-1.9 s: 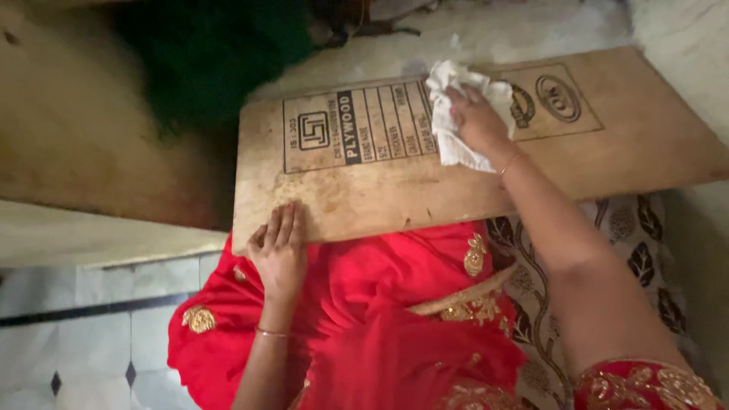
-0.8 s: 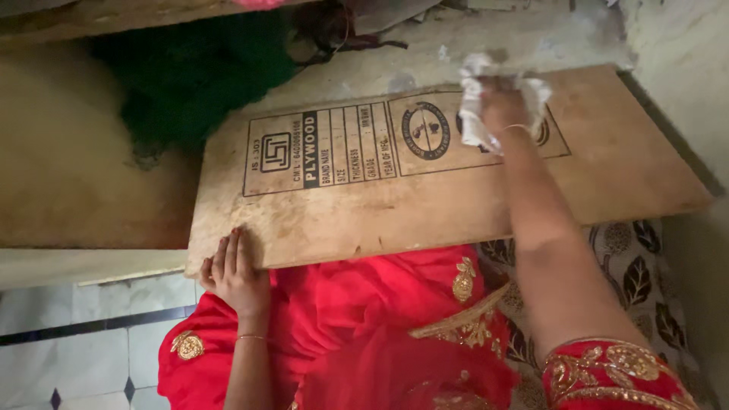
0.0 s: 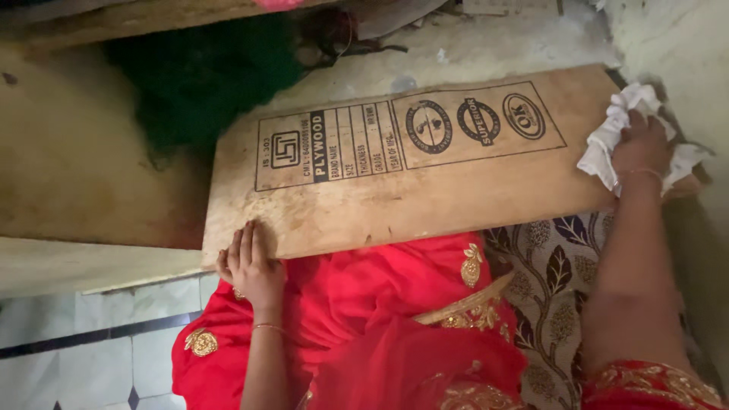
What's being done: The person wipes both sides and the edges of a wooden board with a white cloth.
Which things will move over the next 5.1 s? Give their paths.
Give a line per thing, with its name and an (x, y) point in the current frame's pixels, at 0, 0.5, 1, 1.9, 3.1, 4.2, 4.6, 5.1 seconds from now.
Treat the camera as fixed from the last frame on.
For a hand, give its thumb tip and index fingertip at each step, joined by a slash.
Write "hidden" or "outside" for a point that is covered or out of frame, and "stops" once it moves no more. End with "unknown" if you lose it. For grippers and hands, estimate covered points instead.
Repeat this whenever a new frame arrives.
plywood board: (437, 161) (436, 164) (432, 167) (428, 165) (427, 164) (437, 162) (439, 165) (425, 171)
white cloth: (636, 142) (557, 172) (378, 203) (540, 152) (277, 222) (241, 247) (299, 243) (374, 227)
left hand: (259, 254)/(255, 223) (271, 255)/(258, 224) (274, 253)/(261, 224) (273, 254)/(258, 224) (272, 245)/(237, 226) (228, 260)/(228, 255) (229, 264)/(215, 247) (257, 262)/(241, 232)
right hand: (625, 132)/(631, 111) (537, 165)/(541, 142) (350, 202)/(346, 179) (522, 138)/(554, 113) (261, 234)/(242, 204) (229, 277)/(208, 251) (307, 267)/(284, 264) (386, 246)/(363, 218)

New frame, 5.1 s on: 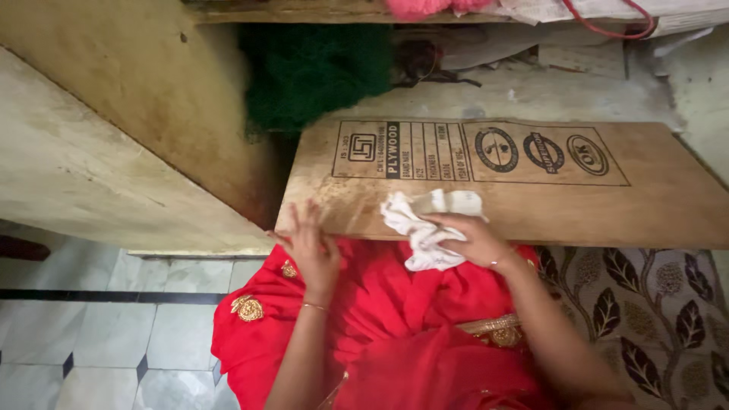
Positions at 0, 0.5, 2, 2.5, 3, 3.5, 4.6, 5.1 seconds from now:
white cloth: (433, 225) (395, 215) (331, 184) (357, 152) (441, 145) (459, 160) (457, 187) (440, 198)
left hand: (321, 235)/(317, 204) (352, 229)/(352, 212) (345, 222)/(311, 198) (347, 224)/(340, 211) (345, 225)/(339, 213) (341, 227)/(337, 214) (351, 230)/(332, 210) (350, 230)/(333, 210)
right hand: (441, 245)/(425, 216) (370, 219)/(375, 187) (310, 189)/(296, 164) (332, 142)/(336, 124) (428, 134)/(436, 119) (446, 150)/(456, 135) (452, 183)/(449, 165) (405, 194)/(416, 160)

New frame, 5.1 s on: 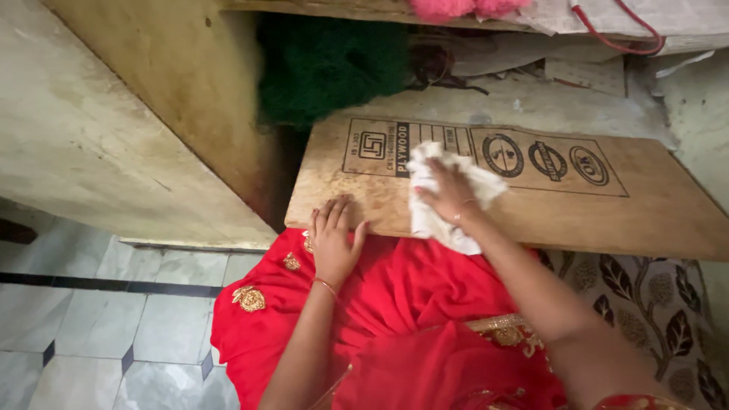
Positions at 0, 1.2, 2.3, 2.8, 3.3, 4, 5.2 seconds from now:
plywood board: (501, 186) (505, 178) (513, 177) (512, 178) (508, 178) (512, 179) (531, 184)
white cloth: (451, 196) (603, 192) (496, 157) (591, 170) (617, 204) (514, 208) (651, 182)
right hand: (417, 190)/(429, 158) (596, 182)/(611, 169) (478, 145)/(487, 129) (577, 156)/(595, 143) (610, 195)/(625, 186) (489, 188)/(495, 169) (659, 165)/(673, 157)

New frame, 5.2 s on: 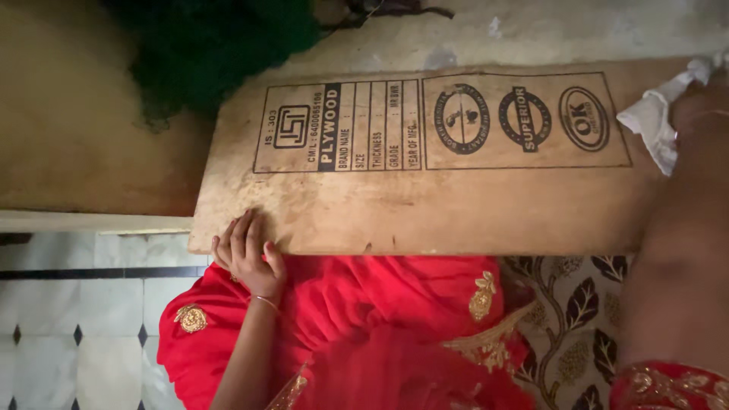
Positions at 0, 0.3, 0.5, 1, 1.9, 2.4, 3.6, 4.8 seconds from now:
plywood board: (484, 159) (486, 160) (482, 157) (465, 161) (447, 176) (463, 158) (449, 182) (415, 133)
white cloth: (672, 112) (659, 97) (663, 87) (497, 93) (276, 189) (242, 214) (417, 203) (182, 185)
left hand: (268, 238)/(260, 215) (269, 241)/(260, 216) (268, 241)/(260, 215) (277, 241)/(264, 216) (283, 248)/(233, 222) (196, 239)/(218, 215) (230, 242)/(197, 222) (176, 213)/(168, 199)
right hand: (684, 88)/(707, 73) (677, 72)/(701, 57) (659, 60)/(686, 44) (463, 76)/(480, 49) (243, 218)/(228, 182) (225, 254)/(201, 221) (421, 219)/(390, 196) (205, 238)/(158, 182)

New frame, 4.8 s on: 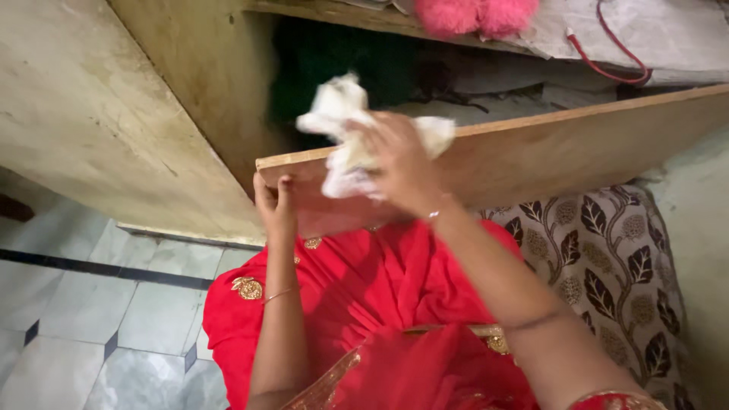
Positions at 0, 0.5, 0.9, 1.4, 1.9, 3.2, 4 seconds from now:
plywood board: (490, 162) (493, 162) (491, 169) (495, 170) (498, 174) (498, 175) (493, 168)
white cloth: (364, 137) (304, 169) (464, 145) (481, 146) (514, 159) (663, 138) (709, 141)
left hand: (284, 179)/(276, 168) (287, 193)/(277, 177) (286, 190)/(271, 171) (284, 189)/(265, 169) (289, 201)/(280, 192) stops
right hand: (355, 182)/(352, 129) (285, 205)/(268, 157) (420, 190)/(431, 133) (443, 179)/(464, 124) (457, 177)/(480, 132) (631, 125)/(646, 108) outside

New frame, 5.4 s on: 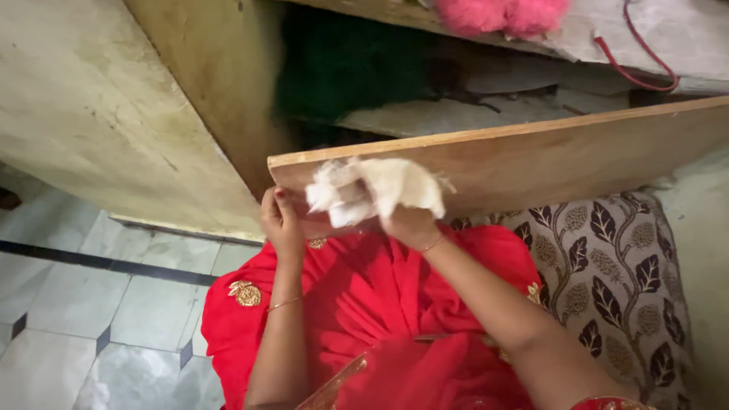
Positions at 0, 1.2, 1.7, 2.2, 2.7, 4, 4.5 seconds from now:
white cloth: (374, 189) (374, 229) (413, 162) (412, 217) (427, 221) (547, 152) (668, 152)
left hand: (280, 192)/(291, 195) (295, 192)/(296, 195) (293, 189)/(294, 198) (294, 191)/(295, 198) (294, 190)/(293, 198) (292, 195)/(297, 190) (290, 196)/(295, 197)
right hand: (382, 207)/(378, 185) (388, 238)/(379, 233) (403, 197)/(420, 161) (409, 232)/(390, 227) (423, 223)/(420, 221) (512, 168)/(527, 152) (680, 139)/(664, 129)

